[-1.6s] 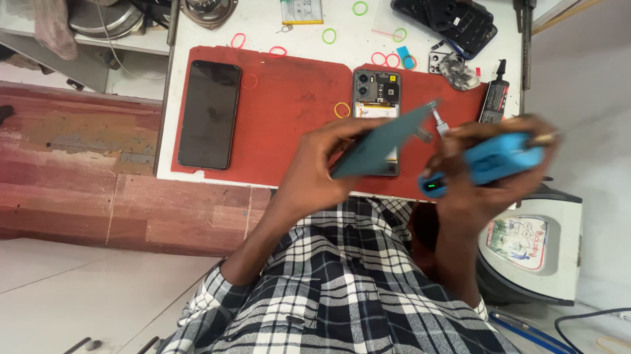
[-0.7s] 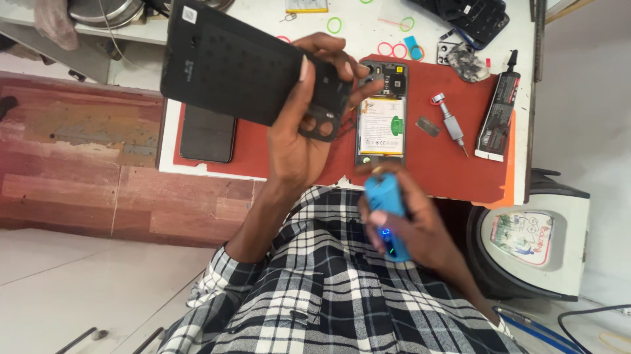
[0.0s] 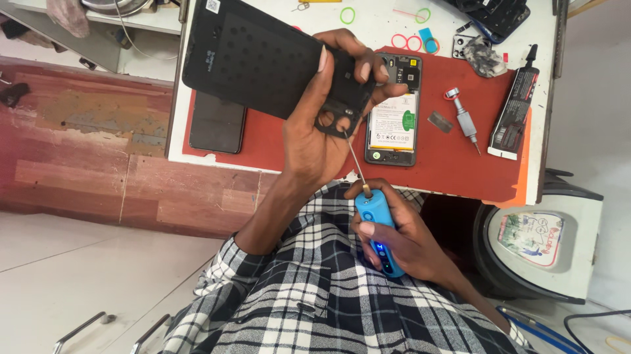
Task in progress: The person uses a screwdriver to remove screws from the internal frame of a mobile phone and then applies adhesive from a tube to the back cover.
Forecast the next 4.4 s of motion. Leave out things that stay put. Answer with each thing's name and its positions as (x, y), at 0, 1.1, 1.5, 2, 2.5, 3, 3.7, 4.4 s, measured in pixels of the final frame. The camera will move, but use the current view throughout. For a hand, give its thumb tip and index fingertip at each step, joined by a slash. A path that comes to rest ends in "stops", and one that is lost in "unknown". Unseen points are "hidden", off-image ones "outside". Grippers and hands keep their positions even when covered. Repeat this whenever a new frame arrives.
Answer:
dark phone back cover: (278, 67) (275, 84) (274, 102) (266, 100) (275, 91) (276, 87) (279, 82) (291, 81)
blue electric rotary tool: (379, 232) (381, 232) (385, 229) (389, 226) (386, 230) (387, 227) (389, 228) (398, 222)
left hand: (322, 63)/(356, 68) (305, 68)/(341, 71) (304, 85)/(366, 57) (295, 77)/(354, 41) (305, 71)/(334, 66) (309, 68)/(337, 67) (311, 67)/(342, 73) (316, 66)/(349, 75)
right hand: (361, 225)/(349, 198) (365, 226)/(354, 198) (370, 222)/(361, 190) (372, 219)/(365, 190) (370, 222)/(361, 197) (371, 219)/(363, 193) (372, 220)/(362, 197) (378, 214)/(372, 191)

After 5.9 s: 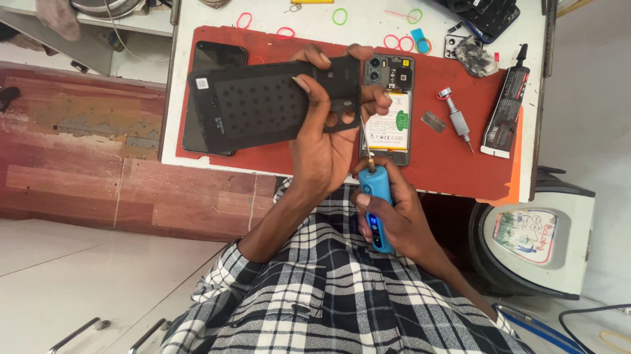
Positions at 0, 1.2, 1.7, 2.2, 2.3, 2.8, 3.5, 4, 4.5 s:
dark phone back cover: (276, 102) (277, 101) (285, 99) (283, 99) (284, 96) (284, 82) (304, 74) (315, 71) (315, 68)
blue electric rotary tool: (378, 209) (384, 211) (379, 203) (376, 199) (379, 200) (396, 203) (420, 183) (400, 213) (389, 221)
left hand: (303, 84)/(368, 85) (301, 82)/(335, 80) (304, 81)/(338, 80) (302, 78)/(342, 72) (303, 78)/(342, 73) (310, 71)/(350, 72) (331, 79)/(363, 100) (343, 81)/(352, 107) (335, 75)/(345, 103)
right hand: (360, 197)/(357, 172) (364, 198)/(361, 174) (361, 189)/(360, 165) (357, 187)/(356, 163) (359, 189)/(358, 165) (373, 197)/(370, 170) (401, 184)/(403, 158) (377, 220)/(369, 191) (367, 221)/(361, 199)

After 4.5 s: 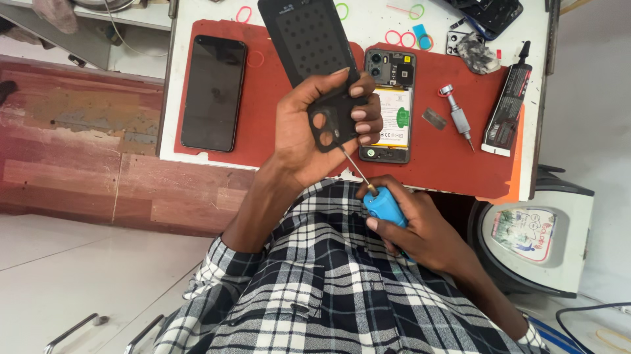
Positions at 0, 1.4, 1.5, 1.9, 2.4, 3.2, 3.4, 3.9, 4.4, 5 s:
right hand: (368, 219)/(361, 196) (368, 212)/(365, 188) (368, 210)/(365, 187) (366, 206)/(364, 180) (368, 203)/(368, 175) (366, 201)/(366, 174) (366, 202)/(367, 175) (364, 201)/(363, 178) (368, 199)/(369, 171) (367, 198)/(368, 170)

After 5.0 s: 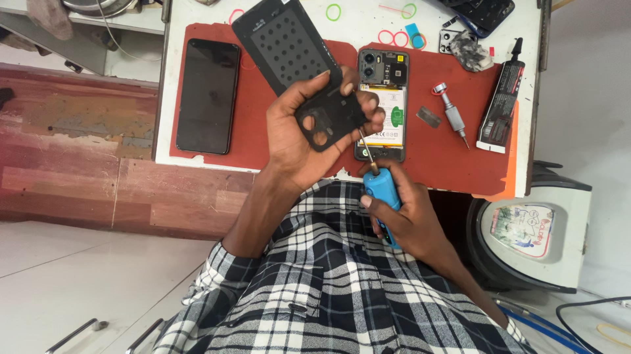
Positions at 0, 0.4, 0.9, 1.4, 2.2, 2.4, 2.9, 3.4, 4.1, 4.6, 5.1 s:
dark phone back cover: (299, 70) (299, 71) (296, 68) (297, 70) (296, 67) (295, 66) (300, 66) (305, 73) (313, 81) stops
blue electric rotary tool: (385, 206) (389, 204) (389, 205) (391, 203) (395, 201) (397, 200) (397, 198) (405, 194) (403, 201) (410, 200) (397, 203)
left hand: (318, 73)/(341, 101) (315, 73)/(351, 86) (311, 70)/(360, 83) (314, 70)/(362, 86) (316, 70)/(364, 89) (316, 68)/(360, 97) (318, 70)/(364, 101) (322, 76)/(367, 100) (342, 103)/(380, 87) (336, 99)/(376, 93) (339, 102)/(375, 100)
right hand: (363, 198)/(364, 171) (367, 197)/(366, 171) (367, 198)/(366, 171) (368, 196)/(368, 170) (372, 196)/(373, 167) (375, 197)/(375, 167) (373, 194)/(376, 164) (380, 193)/(383, 162) (380, 203)/(381, 174) (385, 194)/(385, 167) (373, 202)/(371, 178)

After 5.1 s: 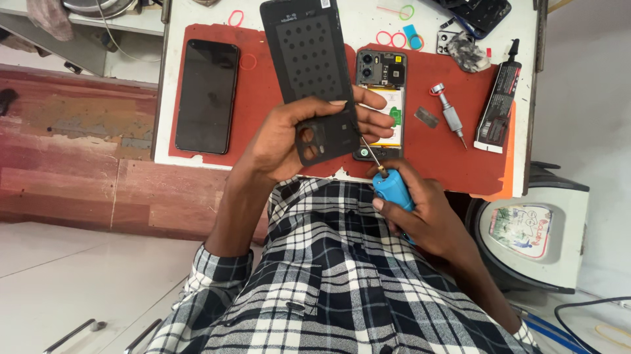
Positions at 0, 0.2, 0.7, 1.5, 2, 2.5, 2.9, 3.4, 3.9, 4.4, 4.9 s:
dark phone back cover: (312, 79) (315, 80) (312, 79) (312, 79) (312, 81) (314, 83) (314, 85) (313, 86) (316, 86) (321, 89) (322, 89)
left hand: (339, 100)/(375, 99) (338, 102)/(374, 103) (337, 101)/(373, 107) (336, 102)/(372, 105) (336, 109)/(371, 99) (339, 113)/(382, 91) (341, 126)/(382, 99) (342, 123)/(382, 105) (345, 121)/(382, 103) (349, 125)/(388, 111) (349, 131)/(390, 108)
right hand: (373, 201)/(371, 178) (371, 200)/(373, 176) (372, 198)/(372, 173) (372, 196)/(373, 167) (372, 189)/(373, 160) (371, 189)/(371, 163) (369, 193)/(371, 165) (372, 189)/(372, 163) (373, 188)/(375, 164) (375, 186)/(378, 162) (374, 184)/(378, 158)

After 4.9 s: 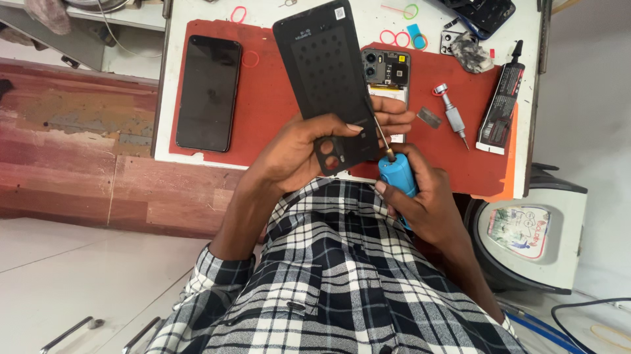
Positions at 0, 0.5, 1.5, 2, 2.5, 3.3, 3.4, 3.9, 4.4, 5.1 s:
dark phone back cover: (326, 88) (324, 97) (336, 92) (335, 99) (337, 100) (340, 104) (340, 104) (342, 105) (343, 105) (329, 101)
blue electric rotary tool: (400, 189) (424, 177) (386, 193) (394, 192) (392, 194) (394, 191) (394, 191) (396, 189) (392, 188) (437, 168)
left hand: (353, 130)/(394, 107) (344, 147)/(397, 110) (333, 88)/(373, 93) (327, 94)/(367, 100) (331, 96)/(371, 104) (335, 98)/(372, 107) (334, 98)/(372, 106) (337, 100)/(375, 105) (338, 101)/(374, 101) (332, 108)/(355, 78)
right hand: (376, 183)/(380, 158) (405, 162)/(411, 138) (366, 184)/(369, 155) (371, 187)/(375, 155) (370, 192)/(374, 162) (373, 186)/(374, 156) (373, 185)/(375, 156) (373, 182)/(375, 153) (371, 180)/(374, 152) (419, 152)/(427, 127)

